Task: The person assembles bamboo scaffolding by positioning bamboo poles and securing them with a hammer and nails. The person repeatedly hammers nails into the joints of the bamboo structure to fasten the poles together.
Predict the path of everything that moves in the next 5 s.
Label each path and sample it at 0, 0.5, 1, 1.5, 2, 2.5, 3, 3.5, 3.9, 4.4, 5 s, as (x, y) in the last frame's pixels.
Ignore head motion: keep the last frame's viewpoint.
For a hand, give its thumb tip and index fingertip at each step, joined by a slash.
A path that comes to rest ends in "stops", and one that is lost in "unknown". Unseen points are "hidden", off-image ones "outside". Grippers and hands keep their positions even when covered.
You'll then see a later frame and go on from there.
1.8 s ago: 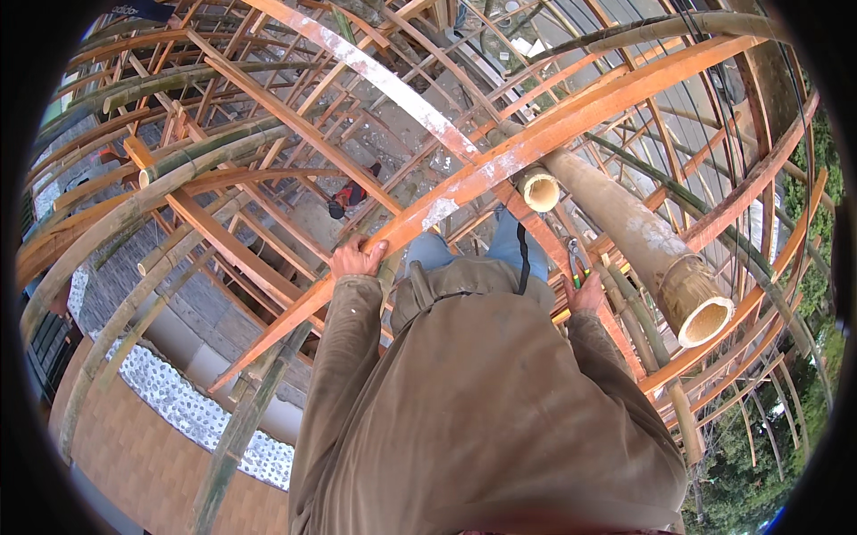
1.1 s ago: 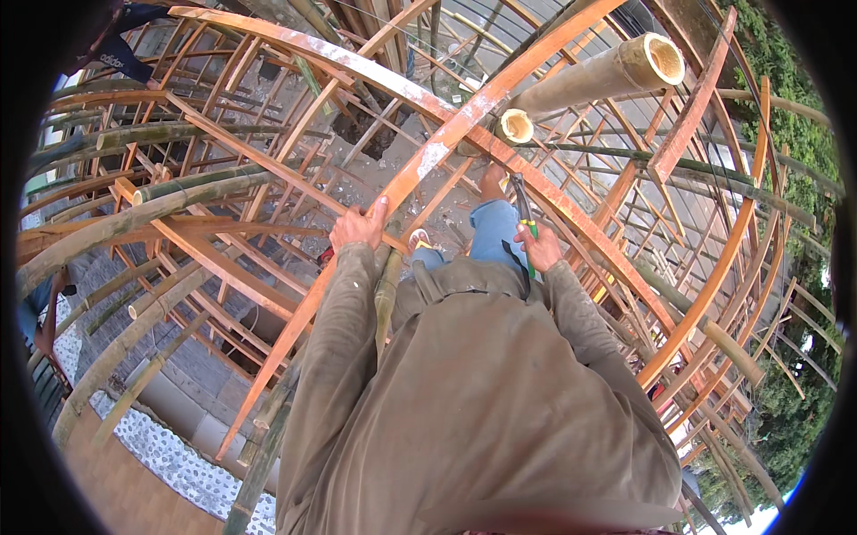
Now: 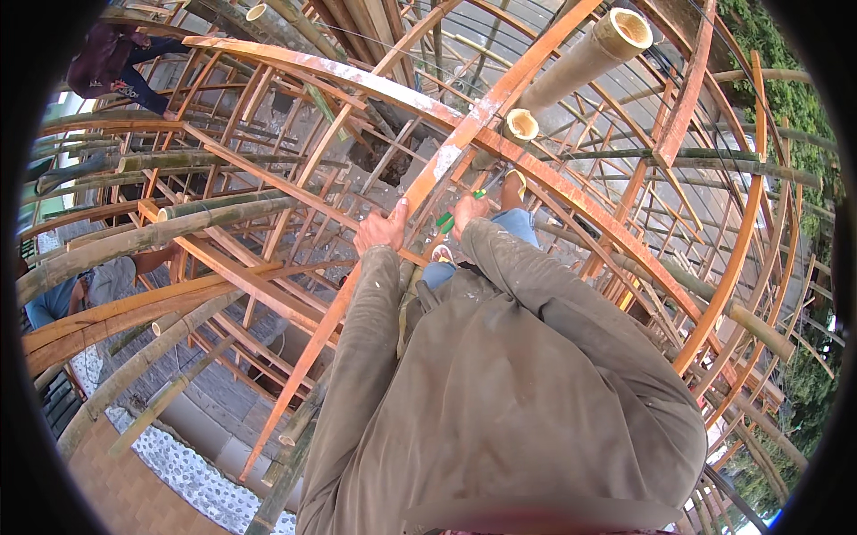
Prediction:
green-handled pincers: (471, 201) (466, 199) (482, 208) (484, 201) (483, 203) (493, 201) (504, 198) (502, 202) (500, 205) (491, 211) (491, 210)
left hand: (405, 202)/(382, 221) (407, 203)/(385, 222) (407, 204)/(386, 222) (406, 202)/(386, 221) (408, 199)/(386, 219) (402, 205)/(383, 223) (399, 207)/(379, 223) (501, 213)/(488, 211) (515, 199)/(513, 205) (504, 200)/(496, 204) (502, 200)/(498, 214)
right hand: (464, 193)/(470, 191) (456, 195)/(460, 188) (481, 221)/(477, 195) (489, 216)/(481, 188) (484, 202)/(474, 191) (484, 214)/(493, 202) (496, 218)/(517, 201) (490, 223)/(513, 205) (490, 231)/(511, 207) (488, 235)/(469, 234) (476, 241)/(461, 237)

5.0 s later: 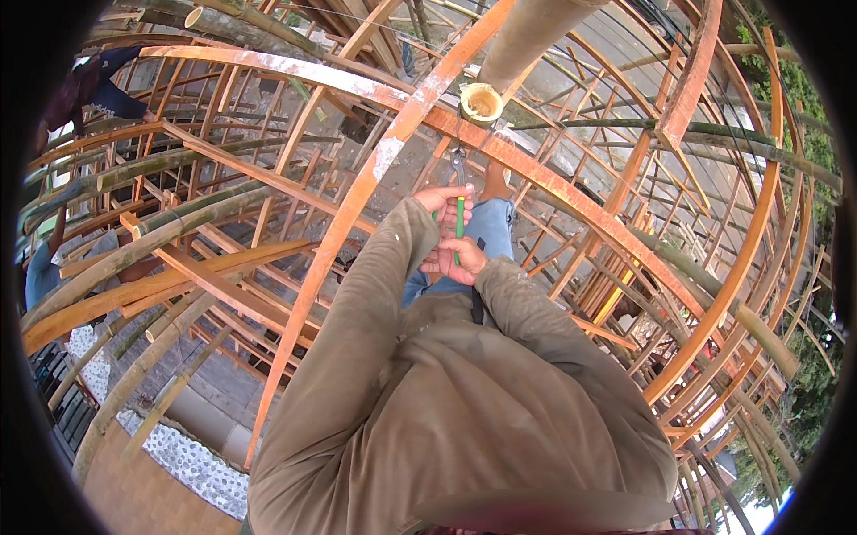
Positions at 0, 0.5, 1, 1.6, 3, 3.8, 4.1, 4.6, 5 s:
green-handled pincers: (458, 201) (452, 200) (460, 188) (464, 183) (441, 213) (469, 205) (471, 196) (459, 189) (470, 190)
left hand: (470, 189)/(468, 204) (470, 185)/(464, 197) (480, 186)/(458, 191) (490, 194)/(467, 189) (439, 188)/(430, 184) (458, 198)/(441, 191) (453, 184)/(444, 187) (452, 174)/(453, 182) (445, 177)/(436, 166)
right hand: (440, 238)/(426, 233) (432, 240)/(429, 226) (436, 240)/(448, 211) (454, 227)/(474, 221) (429, 249)/(426, 229) (452, 245)/(446, 224) (463, 241)/(448, 217) (440, 215)/(441, 200) (461, 231)/(476, 199)

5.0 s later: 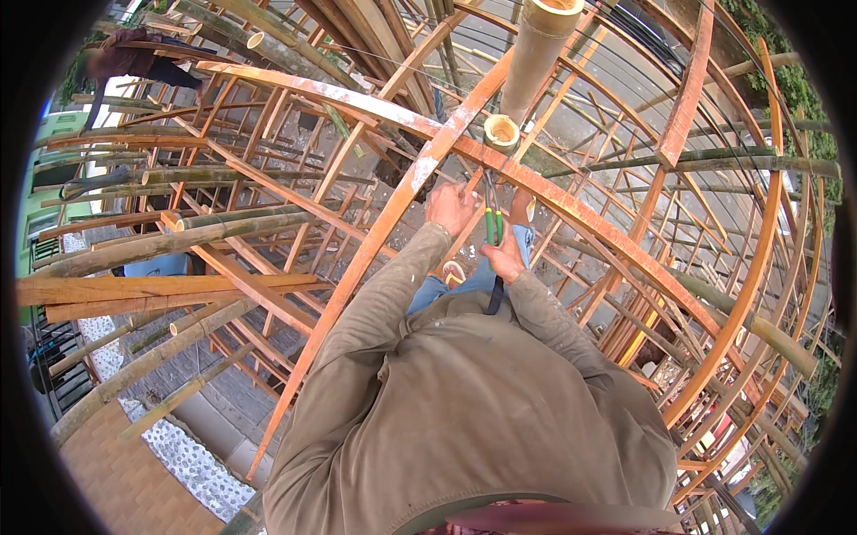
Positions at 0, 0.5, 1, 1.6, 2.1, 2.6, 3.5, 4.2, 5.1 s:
green-handled pincers: (493, 211) (514, 211) (526, 208) hidden hidden hidden (510, 217) (515, 217) (523, 227)
left hand: (471, 196)/(464, 187) (426, 196)/(401, 191) (428, 198)/(404, 191) (435, 193)/(412, 182) (435, 196)/(411, 182) (436, 192)/(412, 180) (423, 199)/(395, 195) (423, 197)/(398, 193) (426, 196)/(401, 192)
right hand: (484, 247)/(498, 220) (521, 236)/(527, 215) (525, 224)/(539, 217) (507, 205)/(516, 200) (455, 209)/(462, 207) (459, 213)/(467, 214) (516, 240)/(519, 234) (530, 241)/(521, 220) (535, 255)/(527, 226)

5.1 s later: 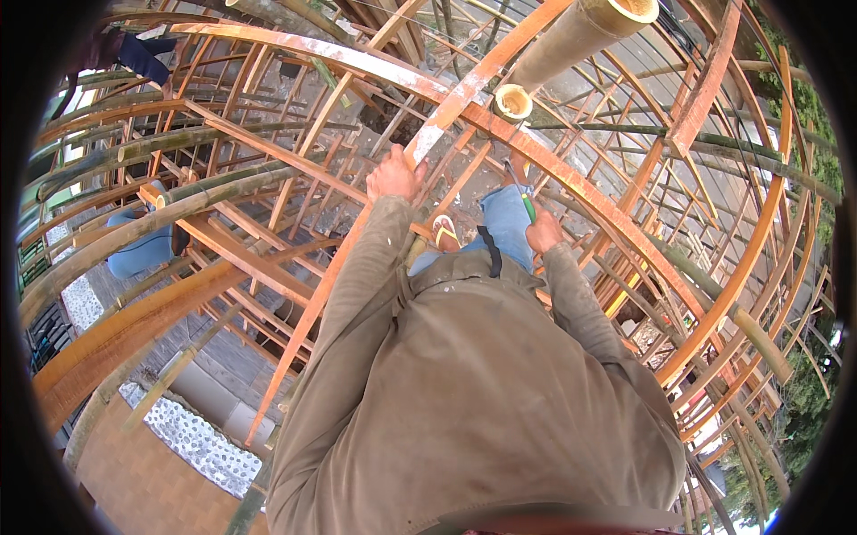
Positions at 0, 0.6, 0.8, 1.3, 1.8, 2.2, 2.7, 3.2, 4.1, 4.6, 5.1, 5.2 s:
green-handled pincers: (524, 197) (524, 179) (522, 183) (493, 188) (527, 172) (502, 190) (527, 181) (542, 160) (530, 179) (523, 183) (516, 185) (512, 189)
right hand: (535, 227)/(528, 196) (537, 204)/(540, 189) (519, 203)/(536, 201) (466, 207)/(474, 210) (530, 198)/(536, 188) (481, 217)/(491, 217) (526, 210)/(536, 199) (568, 178)/(572, 164) (536, 205)/(545, 196) (521, 208)/(531, 202) (520, 212)/(524, 203) (516, 217)/(513, 200)

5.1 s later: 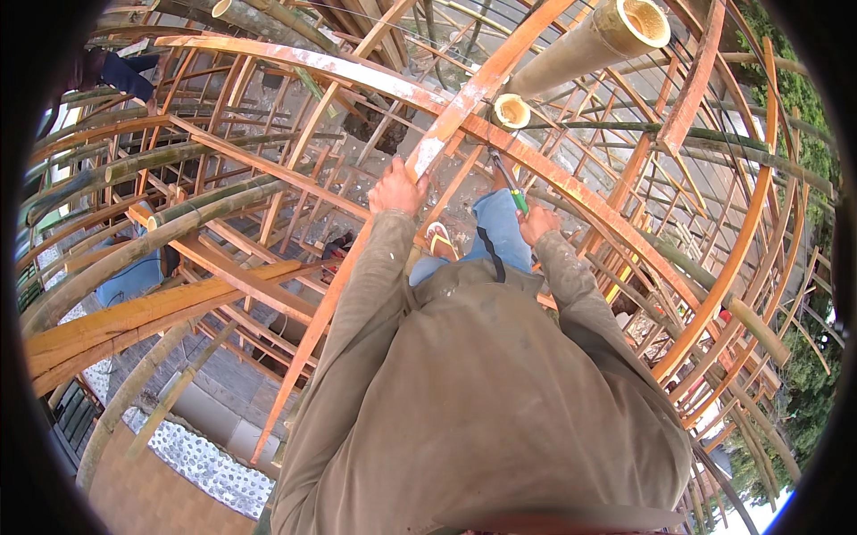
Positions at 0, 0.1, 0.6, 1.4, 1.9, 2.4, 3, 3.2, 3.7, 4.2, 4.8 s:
green-handled pincers: (513, 191) (509, 196) (497, 194) (481, 193) (484, 192) (488, 202) (492, 197) stops
right hand: (518, 219)/(521, 209) (514, 224)/(510, 206) (499, 220)/(494, 194) (469, 205)/(468, 205) (468, 207)/(477, 210) (478, 225)/(483, 231) (490, 221)/(484, 211) (493, 222)/(485, 209) (490, 205)/(489, 208) (486, 223)/(496, 218) (496, 216)/(492, 217)

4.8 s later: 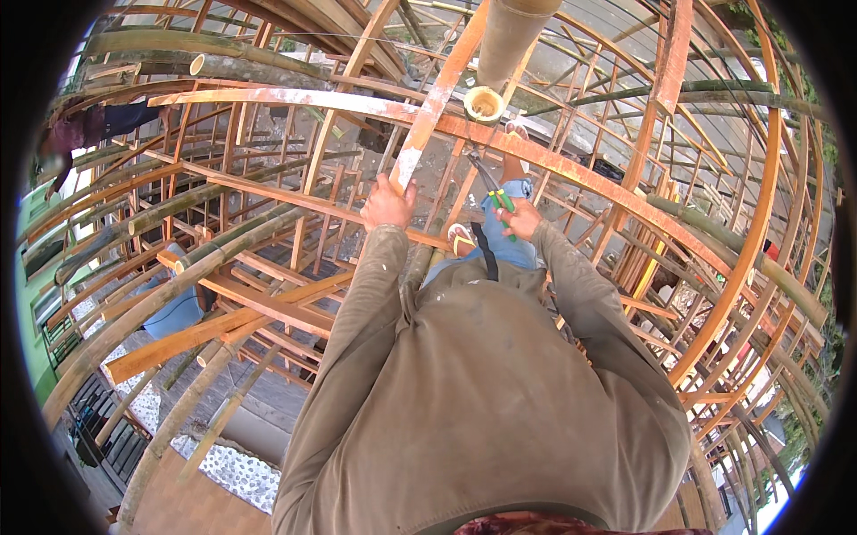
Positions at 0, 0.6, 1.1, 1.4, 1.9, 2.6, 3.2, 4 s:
green-handled pincers: (494, 191) (479, 187) (476, 185) (480, 185) (484, 190) (498, 180) (420, 147) (476, 194)
right hand: (498, 211)/(495, 212) (481, 213)/(476, 196) (475, 202)/(474, 193) (478, 196)/(478, 198) (477, 202)/(476, 209) (498, 202)/(508, 195) (412, 151)/(416, 158) (483, 217)/(474, 200)

